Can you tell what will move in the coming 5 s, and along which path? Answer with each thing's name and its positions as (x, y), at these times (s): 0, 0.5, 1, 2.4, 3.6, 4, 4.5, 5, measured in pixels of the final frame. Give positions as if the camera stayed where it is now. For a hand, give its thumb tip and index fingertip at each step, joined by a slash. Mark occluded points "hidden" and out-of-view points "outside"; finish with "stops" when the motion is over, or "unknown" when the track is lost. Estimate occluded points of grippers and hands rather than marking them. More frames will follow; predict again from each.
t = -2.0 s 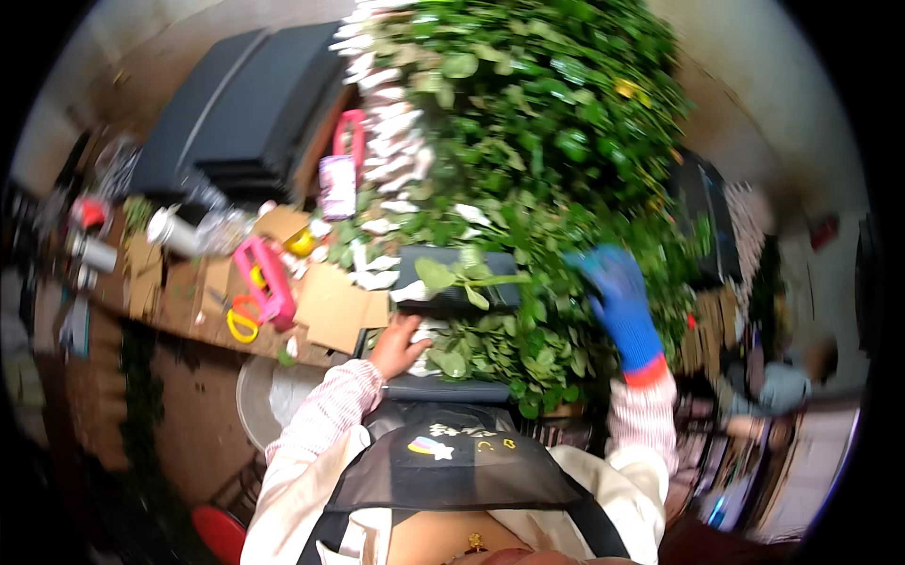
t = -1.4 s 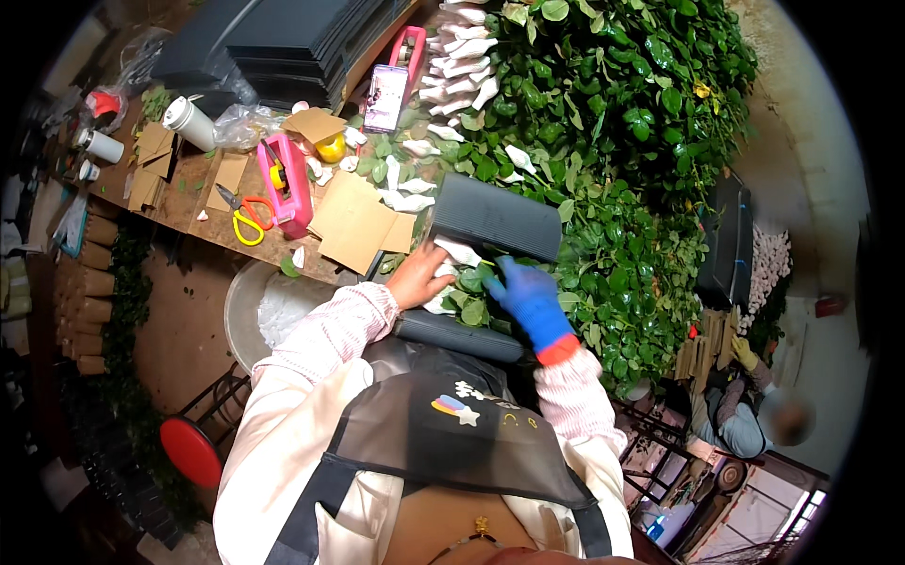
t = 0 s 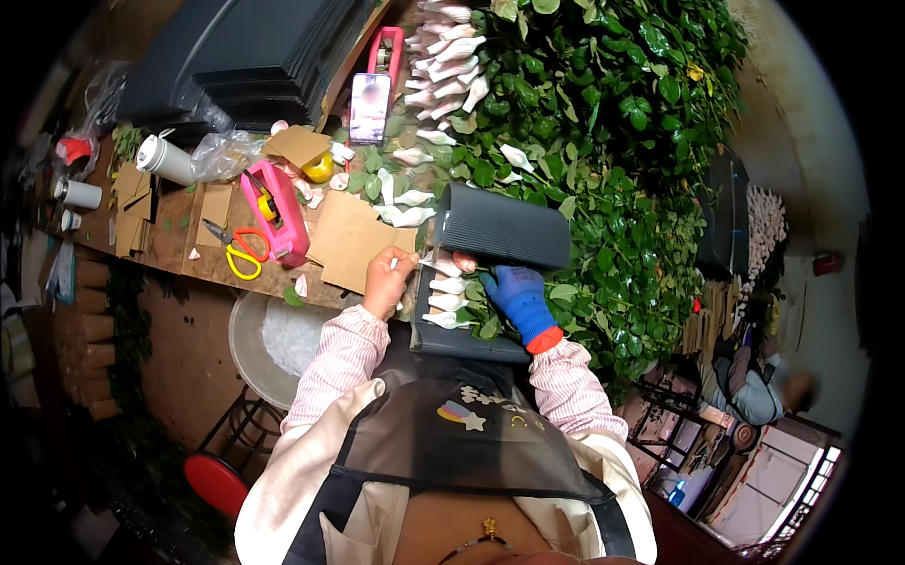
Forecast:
left hand: (416, 258)/(412, 265) (382, 236)/(382, 245) (411, 267)/(408, 275) (433, 315)/(425, 314) (427, 314)/(434, 264) (442, 326)/(429, 262) (446, 311)/(439, 272) (446, 308)/(440, 275)
right hand: (480, 280)/(495, 275) (481, 278)/(492, 275) (472, 284)/(488, 272) (463, 323)/(472, 312) (461, 318)/(462, 316) (456, 321)/(461, 311) (462, 317)/(466, 305) (457, 294)/(463, 284)

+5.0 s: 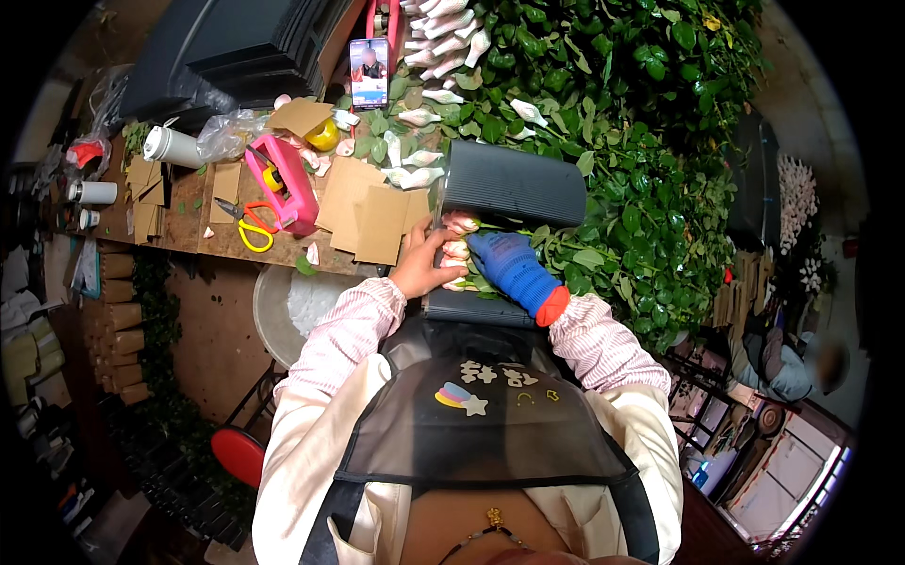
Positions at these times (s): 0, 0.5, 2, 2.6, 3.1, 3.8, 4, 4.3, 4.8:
smooth black liner sheet: hidden hidden hidden (550, 228) (489, 274) (505, 249) (514, 241) (491, 279) (487, 293)
brown cardboard rectangle: (382, 225) (382, 225) (382, 225) (382, 225) (382, 225) (382, 225) (397, 223) (405, 185) (481, 264)
left hand: (461, 272)/(454, 238) (464, 257)/(456, 242) (462, 247)/(453, 231) (458, 243)/(453, 220) (483, 277)/(501, 242) (488, 262)/(502, 234) (493, 269)/(506, 236) (489, 285)/(504, 238) (479, 283)/(502, 236)
right hand: (473, 257)/(479, 247) (476, 244)/(485, 229) (483, 247)/(474, 225) (592, 260)/(579, 232) (504, 267)/(501, 239) (381, 241)/(370, 210) (386, 192)/(388, 181) (398, 188)/(394, 172) (502, 270)/(518, 225)

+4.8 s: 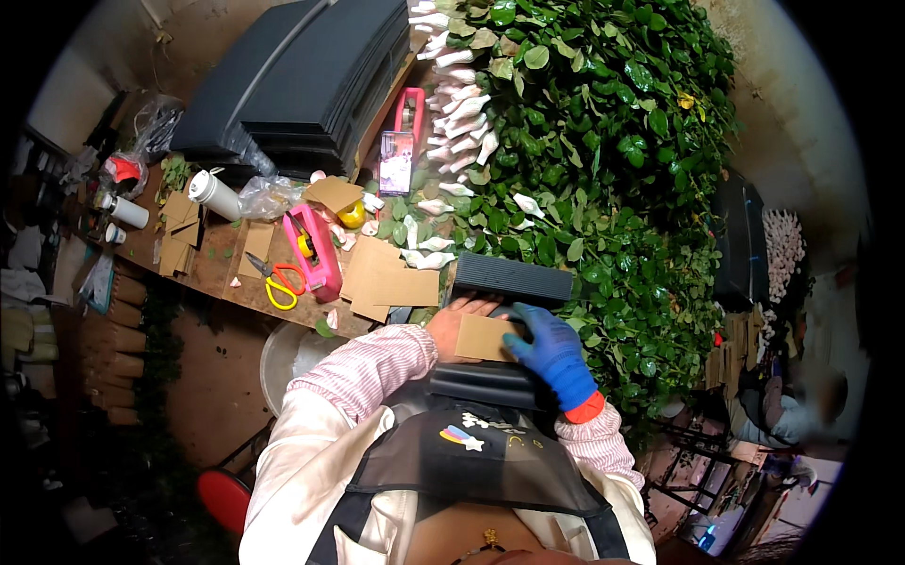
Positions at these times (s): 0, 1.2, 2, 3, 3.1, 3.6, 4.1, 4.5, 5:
smooth black liner sheet: (489, 364) (476, 351) (499, 364) (535, 324) stops
brown cardboard rectangle: (486, 338) (481, 331) (474, 327) (483, 316) stops
pink long-stemmed rose: (578, 237) (578, 237) (578, 237) (587, 253) (592, 260) (574, 293) (544, 361) stops
left hand: (482, 356)/(505, 315) (451, 346)/(458, 305) (450, 321)/(444, 309) (463, 351)/(482, 315) (474, 347)/(494, 316) (471, 358)/(477, 330) (465, 356)/(478, 332) (460, 351)/(479, 332) (468, 357)/(478, 333)
right hand: (505, 343)/(520, 304) (489, 335)/(496, 334) (484, 332)/(491, 326) (607, 259)/(616, 249) (614, 280)/(618, 274) (633, 313)/(627, 294) (565, 375)/(564, 367) (569, 283)/(570, 272) (614, 148)/(616, 134)

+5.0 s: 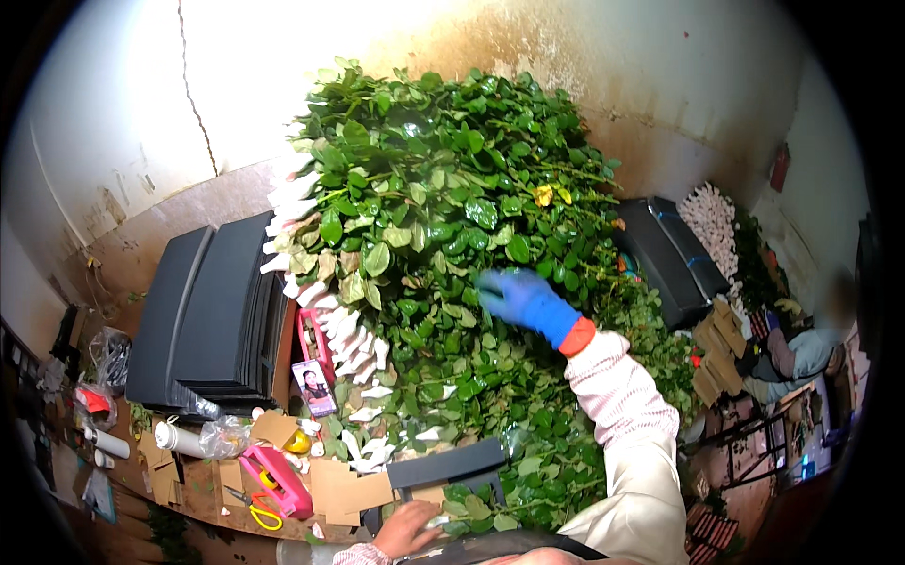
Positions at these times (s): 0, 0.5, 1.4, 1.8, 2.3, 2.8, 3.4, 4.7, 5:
bunch of leafy roses: (417, 191) (404, 172) (458, 229) (489, 330) (486, 403) stops
pink long-stemmed rose: hidden hidden hidden hidden hidden hidden (434, 475) (512, 484) (512, 481)
right hand: (482, 300)/(480, 281) (415, 160)/(407, 142) (472, 254)/(465, 244) (475, 375)/(471, 352) (533, 416)/(528, 397) (512, 296)/(497, 285) (558, 420)/(529, 415) (570, 468)/(567, 437) (580, 463)/(578, 452)

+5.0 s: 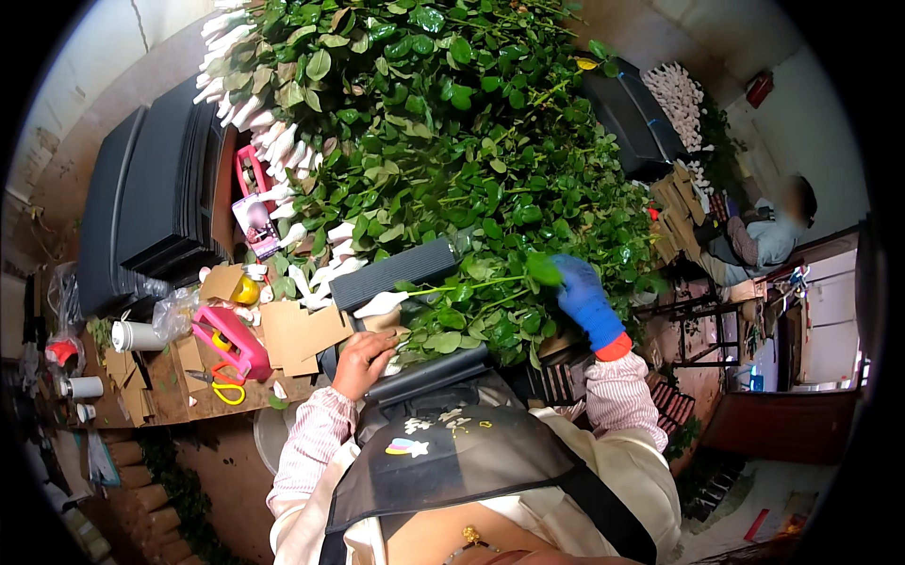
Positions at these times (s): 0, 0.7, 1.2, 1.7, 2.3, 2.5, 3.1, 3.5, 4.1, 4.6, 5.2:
pink long-stemmed rose: (474, 287) (453, 320) stops
pink long-stemmed rose: hidden hidden (441, 187) (395, 181) (468, 303) (456, 305) (456, 305) (456, 305) (456, 305) hidden hidden
pink long-stemmed rose: hidden hidden hidden hidden hidden hidden (437, 210) (422, 161) (446, 287) (425, 295) (414, 300)
left hand: (391, 354)/(394, 340) (394, 356)/(390, 327) (389, 345)/(387, 327) (388, 340)/(384, 329) (387, 340)/(381, 314) (385, 342)/(376, 315) (386, 344)/(376, 315) (387, 341)/(376, 314) (394, 335)/(384, 318) (394, 330)/(384, 311) (357, 332)/(364, 335)
right hand: (544, 283)/(541, 270) (506, 255)/(506, 242) (479, 193)/(472, 175) (472, 192)/(450, 174) (488, 292)/(480, 284) (490, 241)/(489, 235) (490, 232)/(483, 218) (505, 189)/(490, 168) (539, 278)/(519, 258) (427, 307)/(442, 291) (436, 302)/(452, 295)

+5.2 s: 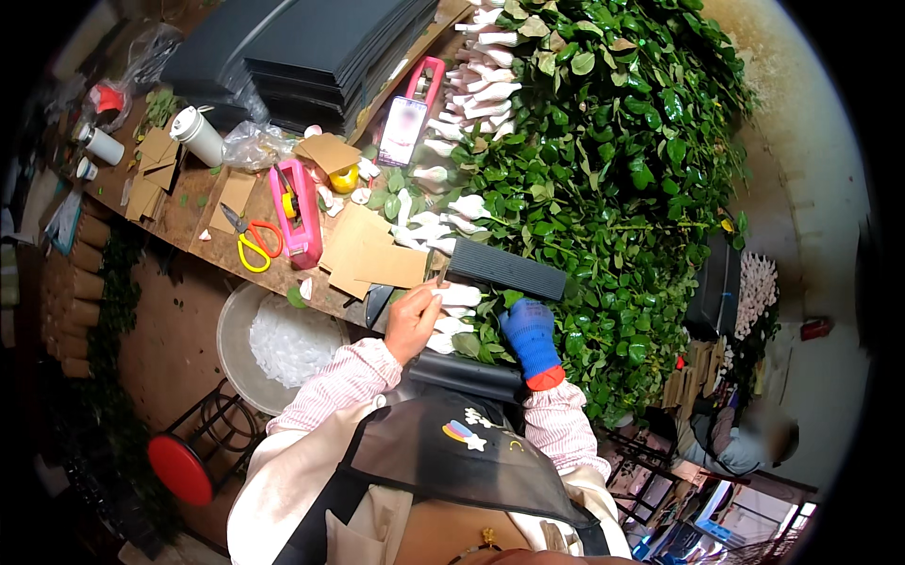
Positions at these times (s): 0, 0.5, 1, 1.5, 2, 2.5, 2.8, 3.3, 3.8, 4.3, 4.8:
pink long-stemmed rose: (504, 339) (504, 339) (504, 339) (504, 339) (484, 334) (480, 328) (480, 328) (480, 328) (481, 332) stops
left hand: (433, 294)/(436, 300) (451, 284)/(445, 290) (425, 294)/(412, 297) (394, 284)/(384, 294) (419, 309)/(415, 322) (433, 345)/(417, 348) (413, 325)/(409, 333) (384, 332)/(382, 321) (442, 328)/(438, 280) (444, 351)/(441, 284) (450, 334)/(442, 292)
right hand: (500, 313)/(515, 316) (494, 310)/(512, 315) (485, 316)/(508, 313) (488, 322)/(508, 319) (469, 333)/(478, 320) (468, 356)/(474, 342) (467, 350)/(475, 339) (469, 343)/(472, 340) (470, 344)/(472, 343) (467, 338)/(471, 328) (471, 321)/(476, 311)

